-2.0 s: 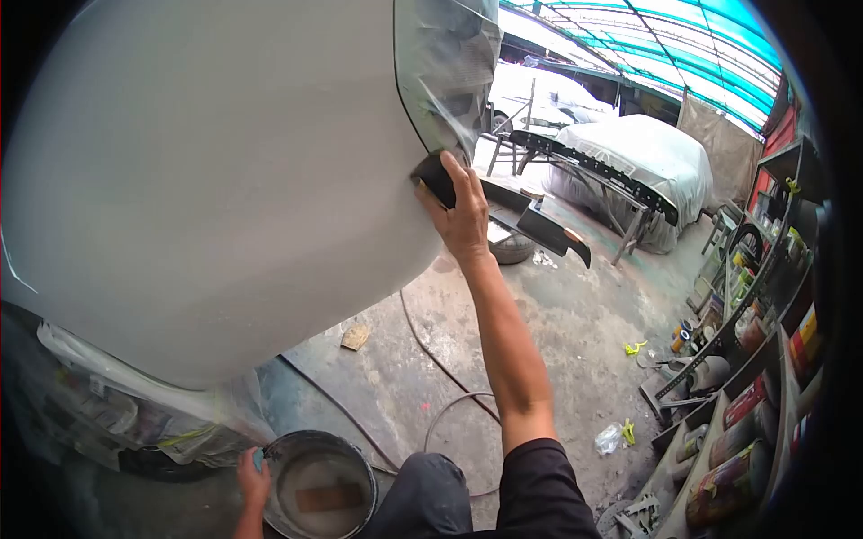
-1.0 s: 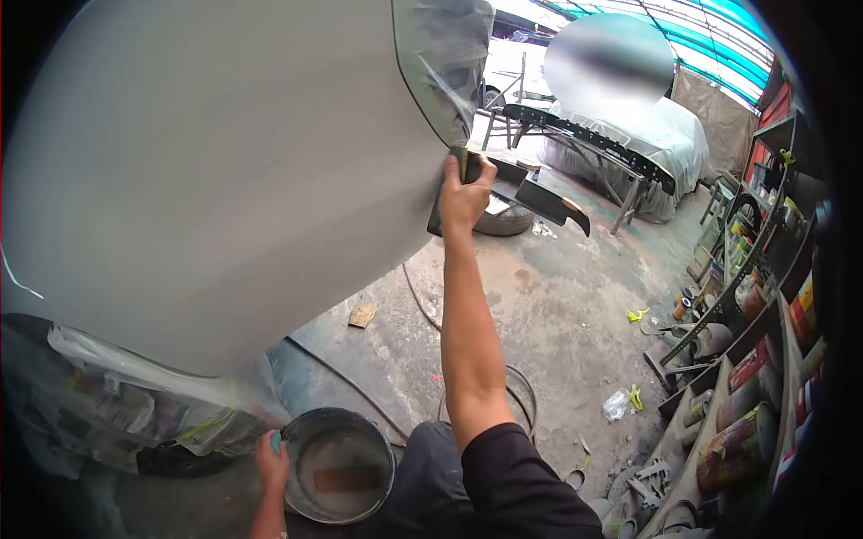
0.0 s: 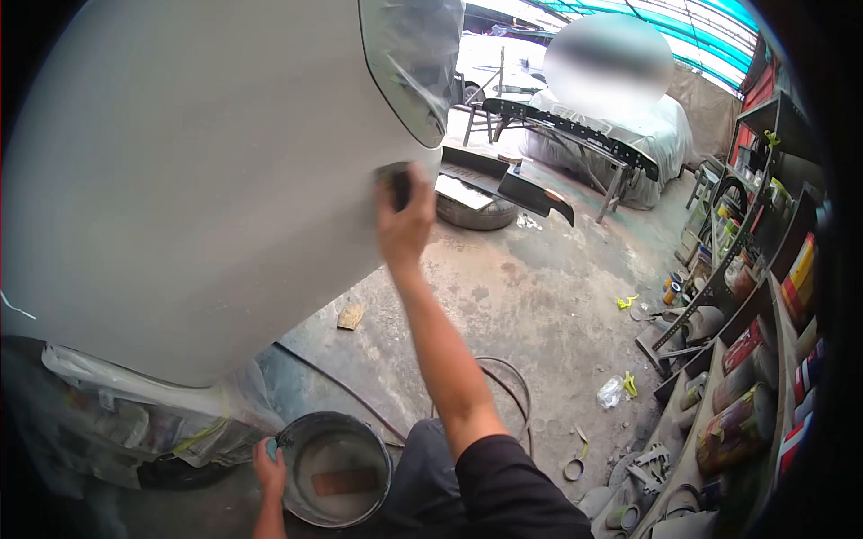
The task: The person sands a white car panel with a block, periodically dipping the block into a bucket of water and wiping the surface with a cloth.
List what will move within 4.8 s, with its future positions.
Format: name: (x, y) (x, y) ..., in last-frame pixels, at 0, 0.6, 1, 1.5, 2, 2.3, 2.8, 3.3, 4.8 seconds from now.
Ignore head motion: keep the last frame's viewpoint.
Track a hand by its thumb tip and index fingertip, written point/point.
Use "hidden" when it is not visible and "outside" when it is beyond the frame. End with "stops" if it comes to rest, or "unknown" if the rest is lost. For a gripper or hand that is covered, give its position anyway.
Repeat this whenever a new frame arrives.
black sanding block: (395, 191) (417, 164) (412, 161) (351, 188) (370, 176) (157, 289) (203, 250) (223, 231) (433, 176)
right hand: (382, 181)/(413, 166) (401, 150)/(428, 136) (392, 153)/(421, 135) (335, 198)/(349, 161) (351, 181)/(372, 148) (154, 303)/(123, 293) (205, 257)/(171, 243) (226, 237)/(190, 218) (416, 157)/(440, 149)

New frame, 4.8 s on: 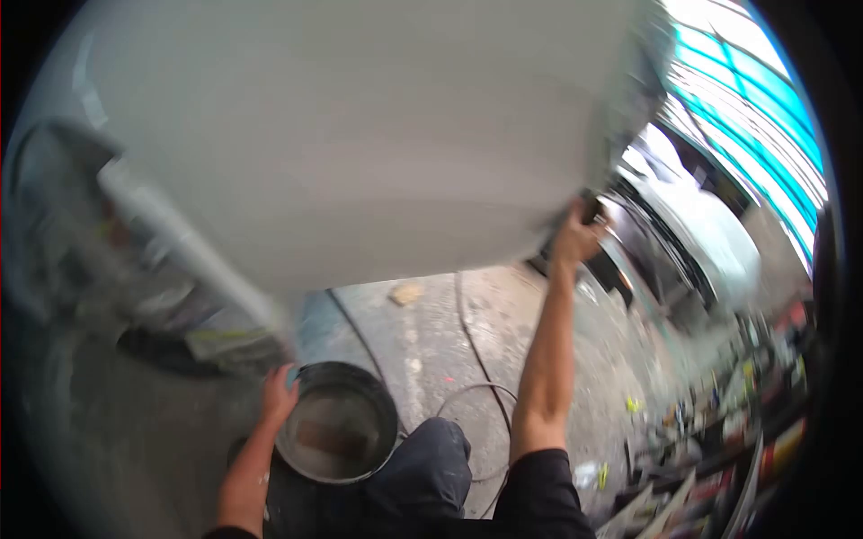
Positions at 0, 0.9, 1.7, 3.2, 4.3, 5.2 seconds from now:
black sanding block: (580, 220) (444, 189) (476, 188) (565, 129) (546, 113) (485, 172)
right hand: (578, 198)/(594, 201) (437, 192)/(444, 163) (478, 182)/(515, 165) (546, 133)/(584, 110) (512, 113)/(546, 86) (478, 172)/(463, 146)

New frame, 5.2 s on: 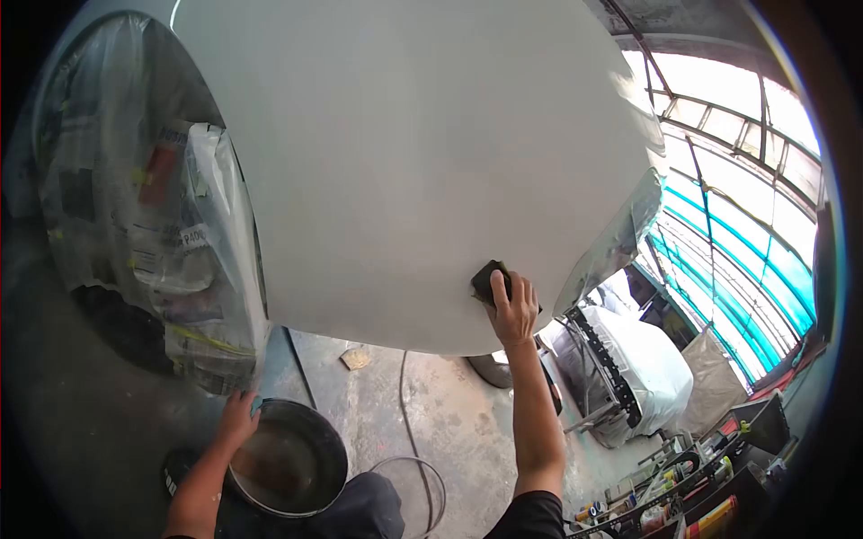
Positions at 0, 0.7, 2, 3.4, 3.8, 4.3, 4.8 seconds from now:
black sanding block: (498, 286) (476, 203) (355, 360) (281, 462) (307, 436) (375, 363) (473, 249)
small blue cloth: (255, 406) (254, 403) (273, 431) hidden hidden hidden hidden
left hand: (258, 412)/(256, 394) (257, 410)/(255, 394) (277, 446)/(279, 428) (285, 469)/(281, 455) (285, 463)/(289, 456) (363, 374)/(399, 376) (452, 253)/(490, 267)
right hand: (490, 284)/(491, 264) (461, 202)/(484, 176) (335, 359)/(366, 327) (314, 426)/(328, 411) (316, 418)/(329, 416) stops

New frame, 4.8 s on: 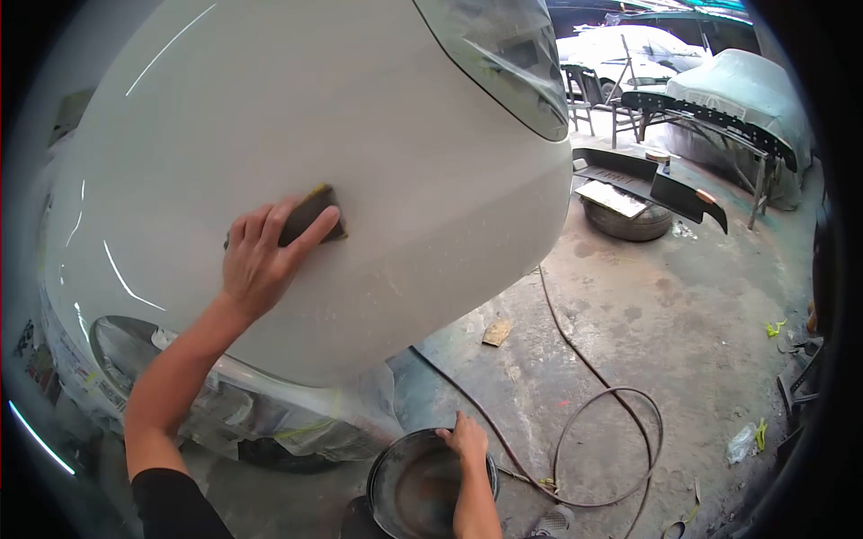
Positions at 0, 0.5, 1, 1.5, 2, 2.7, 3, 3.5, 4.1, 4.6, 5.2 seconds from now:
black sanding block: (299, 221) (347, 210) (381, 136) (419, 131) (399, 144) (421, 175) (369, 235) (376, 196) (393, 127) (310, 190) (315, 125)
left hand: (302, 240)/(329, 214) (341, 217)/(390, 191) (379, 157)/(429, 127) (410, 141)/(473, 122) (396, 164)/(444, 136) (410, 198)/(464, 172) (378, 245)/(421, 224) (380, 213)/(422, 183) (389, 154)/(438, 119) (320, 208)/(351, 174) (324, 148)/(360, 106)

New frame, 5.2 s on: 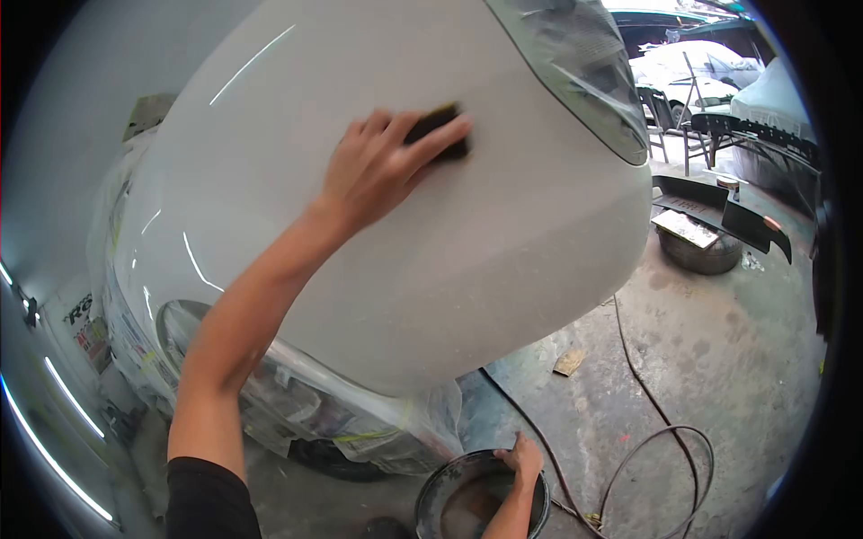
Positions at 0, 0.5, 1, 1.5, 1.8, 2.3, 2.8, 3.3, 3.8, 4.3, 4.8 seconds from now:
black sanding block: (422, 137) (444, 101) (425, 142) (410, 220) (464, 128) (403, 195) (413, 236) (462, 196) (528, 170) (549, 167) (519, 143)
left hand: (428, 161)/(465, 123) (446, 128)/(486, 84) (425, 166)/(465, 127) (417, 234)/(453, 203) (469, 152)/(509, 115) (410, 216)/(443, 187) (426, 243)/(465, 225) (466, 211)/(512, 193) (522, 185)/(572, 170) (540, 189)/(592, 166) (514, 170)/(564, 142)

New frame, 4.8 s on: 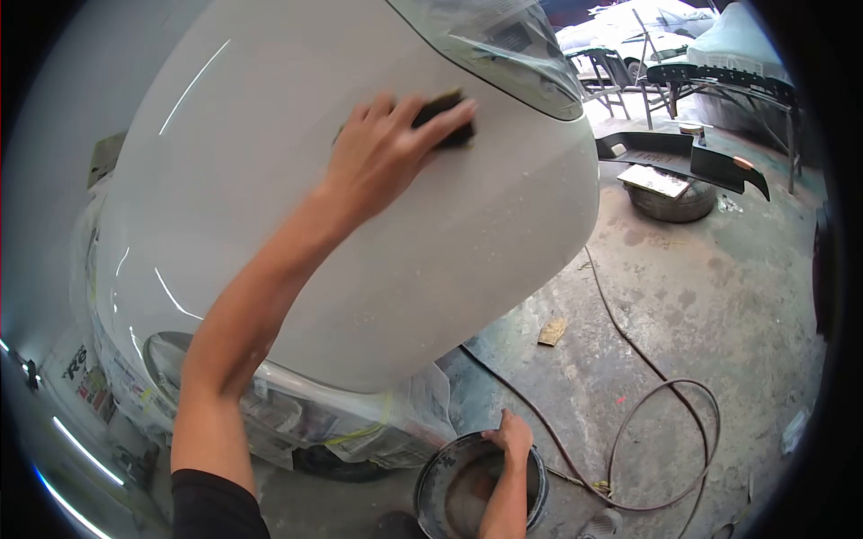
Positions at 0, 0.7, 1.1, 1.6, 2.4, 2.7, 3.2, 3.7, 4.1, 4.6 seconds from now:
black sanding block: (425, 123) (371, 130) (341, 164) (358, 126) (333, 145) (323, 245) (317, 254) (355, 224) (361, 226) (408, 107)
left hand: (428, 150)/(470, 110) (382, 148)/(417, 112) (353, 184)/(380, 146) (364, 153)/(398, 106) (344, 169)/(371, 128) (335, 245)/(363, 223) (333, 255)/(358, 232) (364, 242)/(394, 211) (371, 238)/(403, 214) (414, 127)/(450, 85)

